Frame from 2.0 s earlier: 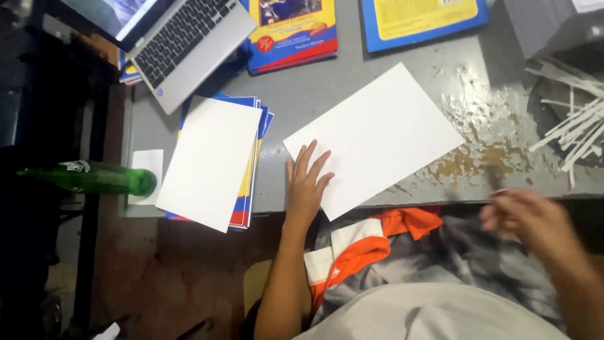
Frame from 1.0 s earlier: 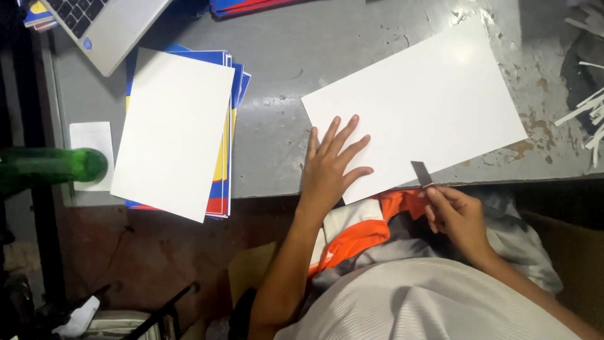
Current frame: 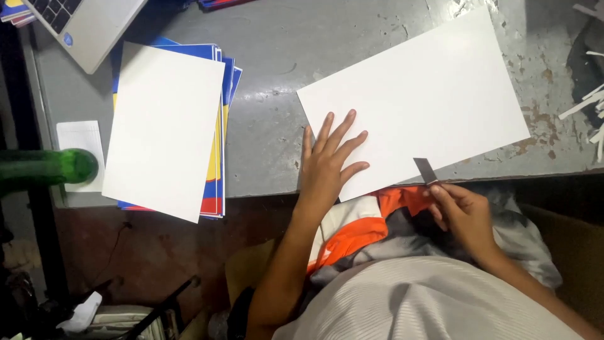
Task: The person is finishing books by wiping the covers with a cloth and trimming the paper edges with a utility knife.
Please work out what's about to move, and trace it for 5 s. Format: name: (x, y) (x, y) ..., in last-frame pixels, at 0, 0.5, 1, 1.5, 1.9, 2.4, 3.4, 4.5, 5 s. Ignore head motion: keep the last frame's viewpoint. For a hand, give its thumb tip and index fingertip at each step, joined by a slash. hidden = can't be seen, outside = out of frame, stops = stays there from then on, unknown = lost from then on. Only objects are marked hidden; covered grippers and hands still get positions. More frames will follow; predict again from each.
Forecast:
utility knife with wrapped handle: (431, 181) (428, 184) (426, 182) (424, 181) (424, 185) (423, 185) (417, 184) (405, 182) (403, 185)
right hand: (434, 188)/(423, 197) (431, 191)/(421, 201) (427, 189)/(418, 193) (423, 190)/(416, 189) (423, 195)/(417, 192) (421, 195)/(416, 194) (414, 194)/(408, 194) (405, 188)/(397, 193) (403, 192)/(396, 198)

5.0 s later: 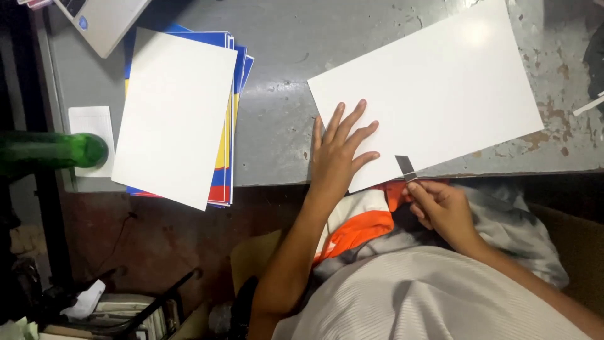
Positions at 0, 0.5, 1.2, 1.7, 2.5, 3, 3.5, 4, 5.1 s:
book front cover with white reverse: (426, 94) (425, 94) (425, 94) (426, 95) (427, 104) (429, 108) (435, 115) (433, 111) (403, 105)
utility knife with wrapped handle: (412, 178) (407, 181) (404, 186) (412, 181) hidden hidden (565, 162) hidden outside
orange cloth: (394, 194) (394, 194) (394, 194) (394, 194) (394, 194) (394, 194) (394, 194) (394, 194) (483, 198)
left hand: (379, 156)/(377, 126) (379, 155)/(377, 126) (378, 154)/(377, 126) (369, 145)/(377, 124) (369, 146)/(375, 125) (350, 140)/(358, 121) (349, 165)/(349, 145) (372, 178)/(363, 151) (329, 168)/(322, 141)
right hand: (411, 186)/(403, 192) (409, 188)/(402, 194) (405, 191)/(399, 194) (416, 183)/(405, 191) (440, 191)/(435, 161) (513, 180)/(509, 159) (503, 143)/(491, 144) (548, 84)/(542, 76) (518, 182)/(506, 188)

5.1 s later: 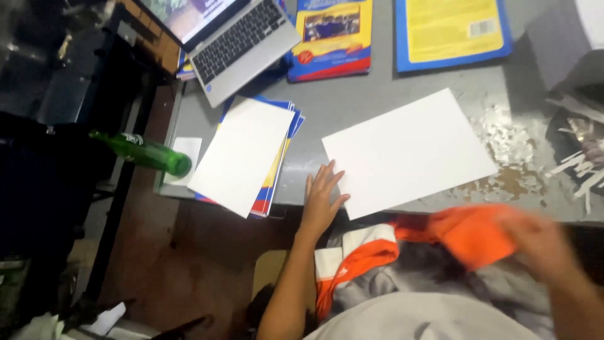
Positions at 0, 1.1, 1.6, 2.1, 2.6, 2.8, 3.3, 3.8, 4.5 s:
book front cover with white reverse: (406, 154) (393, 159) (401, 159) (398, 160) (378, 144) (381, 120) (385, 156) (391, 154) (392, 154)
orange cloth: (474, 234) (423, 108) (418, 136) (521, 148) (520, 148) (519, 149) (495, 108) (335, 147) (364, 164)
left hand: (348, 196)/(345, 174) (350, 202)/(341, 173) (351, 202)/(341, 173) (352, 216)/(341, 182) (296, 181)/(294, 184) (310, 176)/(307, 177) (332, 185)/(316, 164) (336, 194)/(329, 170) (337, 193)/(328, 168)
right hand: (499, 220)/(493, 227) (396, 143)/(416, 115) (393, 177)/(417, 147) (500, 182)/(500, 161) (498, 175)/(502, 170) (509, 171)/(513, 171) (469, 135)/(462, 118) (334, 181)/(325, 160) (363, 205)/(357, 179)

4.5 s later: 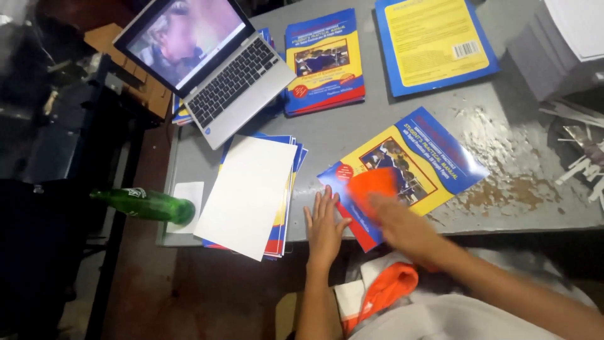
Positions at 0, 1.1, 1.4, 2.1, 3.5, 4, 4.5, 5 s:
book front cover with white reverse: (404, 177) (436, 171) (387, 21) (326, 60) stops
book back cover with white reverse: (246, 195) (246, 195) (246, 195) (246, 195) (249, 199) (357, 156) (426, 190) (429, 184)
orange cloth: (373, 187) (530, 163) (527, 162) (529, 166) hidden hidden (535, 153) (441, 143)
left hand: (350, 221)/(338, 196) (356, 206)/(365, 198) (336, 114)/(332, 97) (316, 118)/(320, 92) (236, 250)/(221, 257) (317, 222)/(300, 208) (374, 231)/(353, 199) (371, 228)/(361, 198)
right hand: (380, 231)/(370, 205) (514, 203)/(510, 181) (514, 201)/(506, 182) (516, 207)/(516, 201) unknown

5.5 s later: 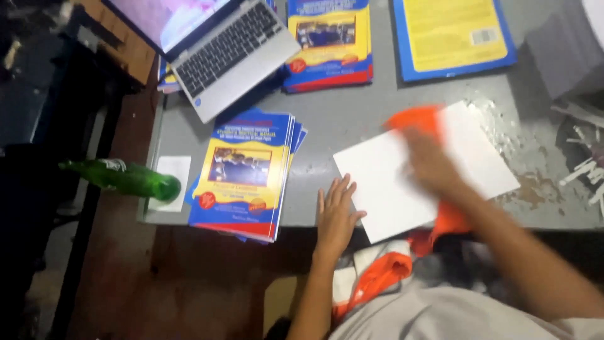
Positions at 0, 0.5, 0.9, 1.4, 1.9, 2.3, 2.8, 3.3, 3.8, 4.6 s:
book back cover with white reverse: (420, 173) (425, 174) (419, 176) (423, 174) (412, 182) (406, 170) (417, 174) stops
orange cloth: (417, 125) (381, 185) (542, 162) (543, 165) (546, 165) (547, 165) (450, 139) (371, 155) (368, 183) (536, 164)
left hand: (365, 214)/(355, 184) (364, 215)/(356, 185) (363, 214)/(356, 185) (361, 229)/(370, 201) (331, 206)/(343, 196) (347, 196)/(336, 189) (358, 208)/(352, 181) (359, 206)/(344, 179) (359, 207)/(347, 182) (376, 248)/(366, 184)
right hand: (409, 165)/(407, 134) (378, 227)/(369, 198) (516, 189)/(522, 161) (538, 207)/(531, 173) (541, 202)/(533, 174) (540, 202)/(534, 172) (442, 164)/(444, 143) (374, 192)/(364, 167) (368, 218)/(361, 193) (526, 206)/(522, 170)

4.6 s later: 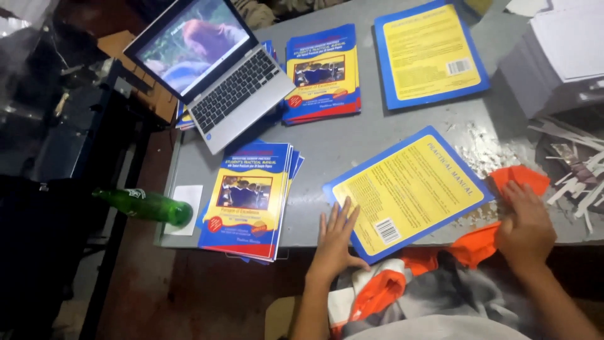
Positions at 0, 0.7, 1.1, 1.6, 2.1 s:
book back cover with white reverse: (408, 194) (464, 159) outside (466, 27) (445, 39)
left hand: (369, 265)/(356, 204) (345, 200)/(371, 191) (392, 45)/(392, 32) (426, 101)/(445, 82) (446, 106)/(451, 80)

